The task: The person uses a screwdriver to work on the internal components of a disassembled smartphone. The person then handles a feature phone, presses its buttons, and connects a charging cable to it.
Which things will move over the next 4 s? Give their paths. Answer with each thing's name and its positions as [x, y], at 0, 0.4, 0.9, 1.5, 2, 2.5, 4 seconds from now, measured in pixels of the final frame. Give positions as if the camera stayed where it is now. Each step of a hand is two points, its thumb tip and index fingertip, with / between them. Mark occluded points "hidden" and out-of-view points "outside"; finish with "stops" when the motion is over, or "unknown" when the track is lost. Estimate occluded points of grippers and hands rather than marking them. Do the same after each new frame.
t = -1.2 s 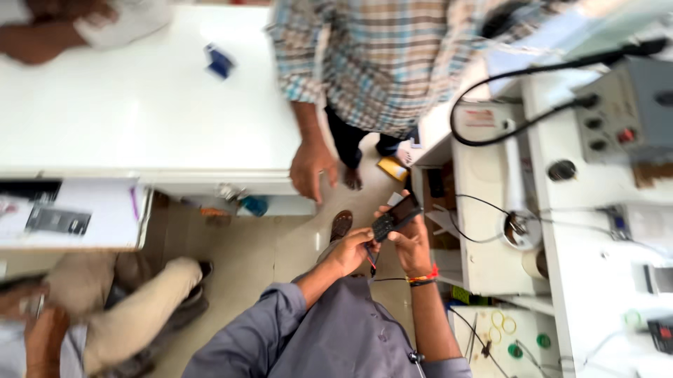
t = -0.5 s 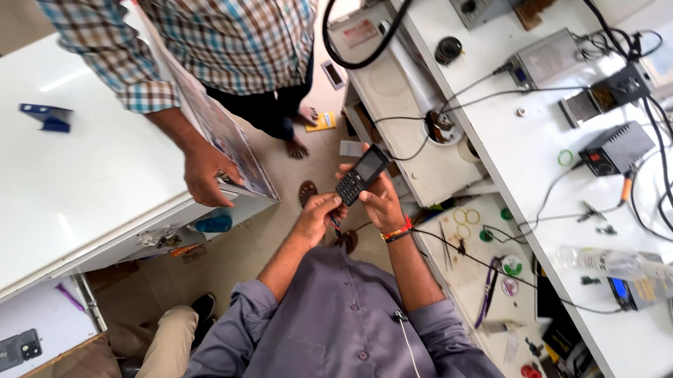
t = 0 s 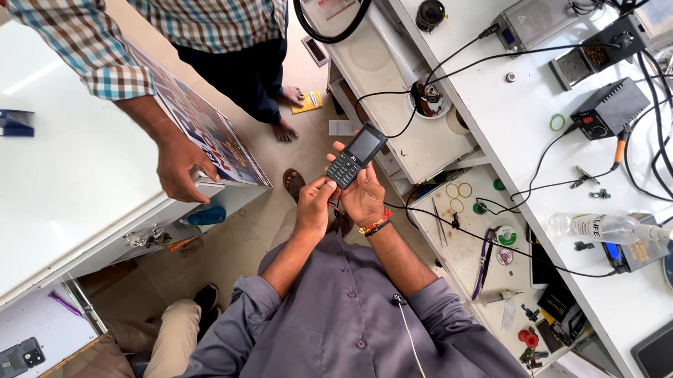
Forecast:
black feature phone: [355, 156] [362, 162] [436, 144] [436, 155] [431, 152] [425, 163] [522, 218]
multi-head charging cable: [336, 210] [336, 214] [336, 219] [350, 208] [341, 206] [332, 214] [498, 366]
left hand: [333, 184]/[340, 192] [337, 189]/[343, 196] [328, 195]/[334, 200] [354, 196]/[357, 190] [345, 193]/[349, 186] [338, 195]/[340, 185] [556, 354]/[554, 346]
right hand: [363, 173]/[356, 136] [370, 179]/[365, 139] [437, 157]/[429, 132] [433, 158]/[432, 156] [429, 160]/[435, 158] [422, 173]/[435, 167] outside

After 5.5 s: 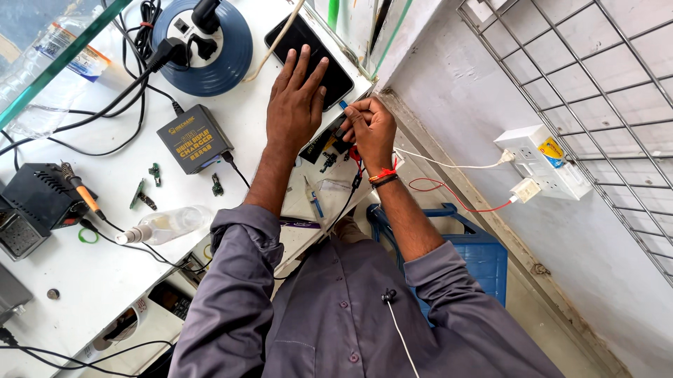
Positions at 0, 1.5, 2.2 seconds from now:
left hand: [321, 88]/[325, 61] [324, 88]/[327, 62] [333, 79]/[337, 54]

